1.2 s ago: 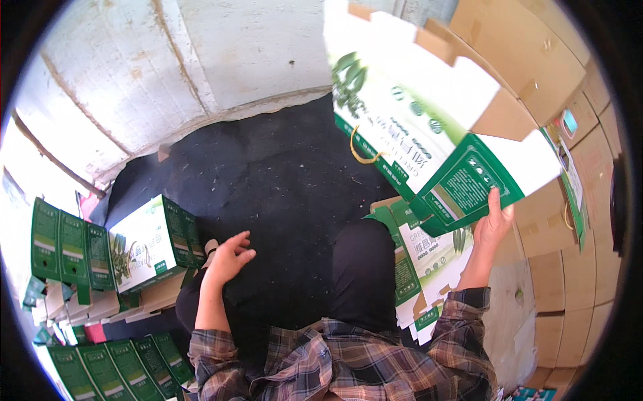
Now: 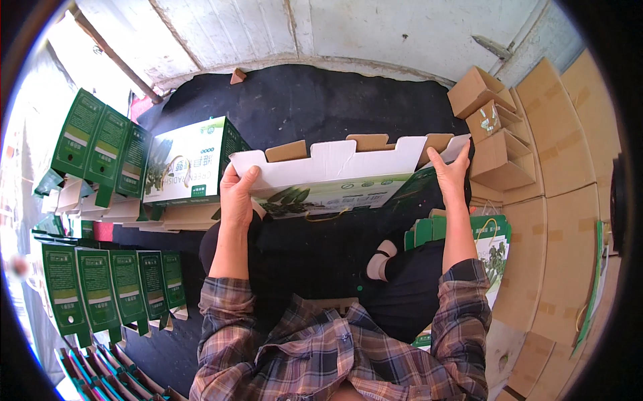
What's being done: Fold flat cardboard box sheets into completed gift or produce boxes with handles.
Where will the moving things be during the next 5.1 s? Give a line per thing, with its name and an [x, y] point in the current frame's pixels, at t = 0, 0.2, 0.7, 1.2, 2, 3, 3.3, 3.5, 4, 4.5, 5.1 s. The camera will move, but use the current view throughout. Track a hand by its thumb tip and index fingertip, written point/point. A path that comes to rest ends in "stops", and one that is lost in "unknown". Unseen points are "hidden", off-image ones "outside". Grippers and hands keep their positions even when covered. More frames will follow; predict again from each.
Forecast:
green and white cardboard box: [342, 175] [346, 176] [352, 167] [346, 174] [345, 174] [347, 185] [347, 188] [346, 190] [352, 220] [350, 180] [351, 192]
left hand: [254, 167]/[250, 156] [261, 170]/[256, 159] [269, 174]/[265, 160] [283, 183]/[271, 157] [288, 183]/[289, 156] [310, 190]/[292, 152] [308, 192]/[294, 156] [305, 189]/[289, 158] [284, 187]/[294, 193] [273, 182]/[281, 184] [277, 174]/[279, 176]
right hand: [430, 149]/[469, 141] [433, 158]/[466, 141] [438, 168]/[440, 135] [433, 166]/[436, 135] [410, 173]/[407, 149] [390, 185]/[403, 150] [390, 189]/[402, 154] [391, 184]/[404, 156] [420, 183]/[410, 197] [426, 179]/[419, 181] [426, 179]/[416, 186]

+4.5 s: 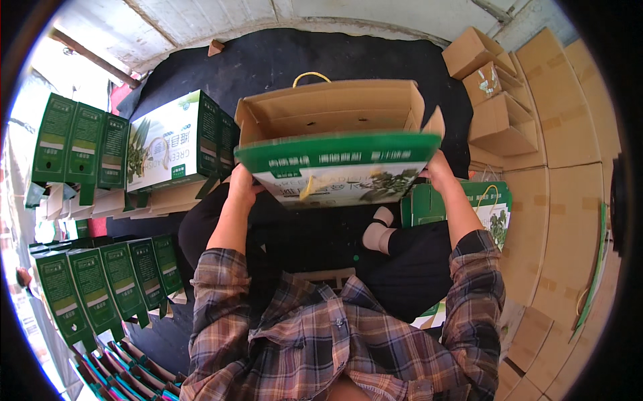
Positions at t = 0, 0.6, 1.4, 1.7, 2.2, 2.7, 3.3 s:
green and white cardboard box: [337, 145] [338, 159] [335, 161] [336, 164] [336, 164] [336, 164] [330, 163]
left hand: [253, 154]/[263, 155] [256, 145]/[259, 147] [280, 179]/[268, 130] [296, 187]/[280, 135] [288, 178]/[279, 152] [295, 194]/[294, 159] [292, 193]/[296, 160]
right hand: [421, 143]/[413, 145] [421, 142]/[410, 150] [398, 174]/[404, 149] [392, 159]/[395, 146] [396, 151]/[397, 145] [389, 191]/[383, 157] [388, 193]/[379, 159]

